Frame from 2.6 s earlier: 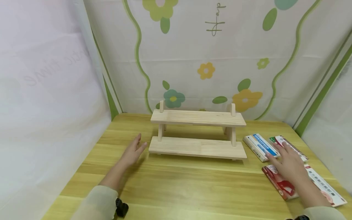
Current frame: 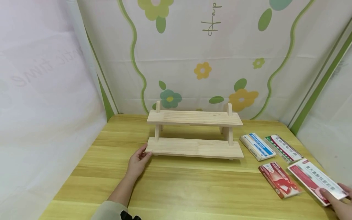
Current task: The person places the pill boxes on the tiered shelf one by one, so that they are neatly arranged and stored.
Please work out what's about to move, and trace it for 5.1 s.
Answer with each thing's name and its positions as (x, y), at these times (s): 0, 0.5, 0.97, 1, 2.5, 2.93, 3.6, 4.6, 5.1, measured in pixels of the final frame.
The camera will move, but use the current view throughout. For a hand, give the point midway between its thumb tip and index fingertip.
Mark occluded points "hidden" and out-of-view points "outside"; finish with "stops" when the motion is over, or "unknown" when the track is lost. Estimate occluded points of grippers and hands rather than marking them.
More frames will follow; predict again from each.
white and red pill box: (317, 182) (326, 169) (297, 143) (295, 141) (186, 112) (178, 113) (175, 114) stops
right hand: (337, 187) (347, 176) (322, 150) (319, 147) (201, 106) (192, 107) (189, 108) (201, 106) (225, 114)

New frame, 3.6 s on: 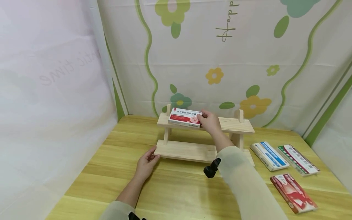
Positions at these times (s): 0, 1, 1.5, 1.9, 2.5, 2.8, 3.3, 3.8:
right hand: (200, 112) (213, 111) (237, 120) (263, 136) (292, 166) (299, 179) (300, 193) (298, 197)

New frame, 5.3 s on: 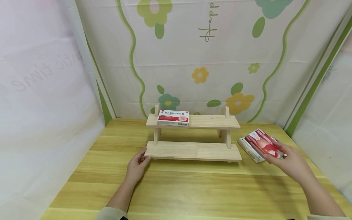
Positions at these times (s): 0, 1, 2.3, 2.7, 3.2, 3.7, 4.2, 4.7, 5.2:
red pill box: (265, 145) (223, 125) (208, 121) stops
right hand: (271, 149) (228, 129) (215, 125) (217, 124) (217, 121) (227, 120) (247, 130) (263, 144) (264, 151)

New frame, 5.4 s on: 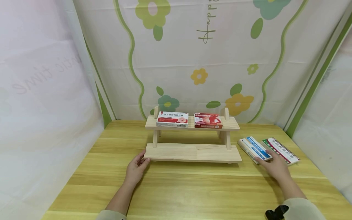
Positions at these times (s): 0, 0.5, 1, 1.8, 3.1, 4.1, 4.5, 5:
blue and white pill box: (255, 150) (255, 150) (255, 150) (263, 138) (219, 117) (179, 136) (172, 146) (171, 152)
right hand: (264, 154) (263, 156) (264, 156) (273, 145) (232, 122) (191, 141) (184, 150) (181, 155)

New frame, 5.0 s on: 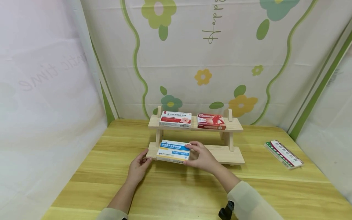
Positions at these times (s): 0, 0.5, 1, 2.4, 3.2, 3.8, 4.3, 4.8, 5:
right hand: (183, 155) (183, 155) (184, 154) (225, 146) (266, 148) (289, 155) (294, 161) stops

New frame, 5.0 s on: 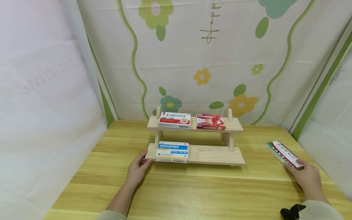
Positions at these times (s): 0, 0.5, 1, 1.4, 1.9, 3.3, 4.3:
white, green and magenta pill box: (284, 155) (286, 154) (284, 144) (274, 136) (263, 130) (215, 150) hidden
right hand: (297, 163) (299, 161) (296, 153) (287, 146) (277, 140) (228, 156) unknown

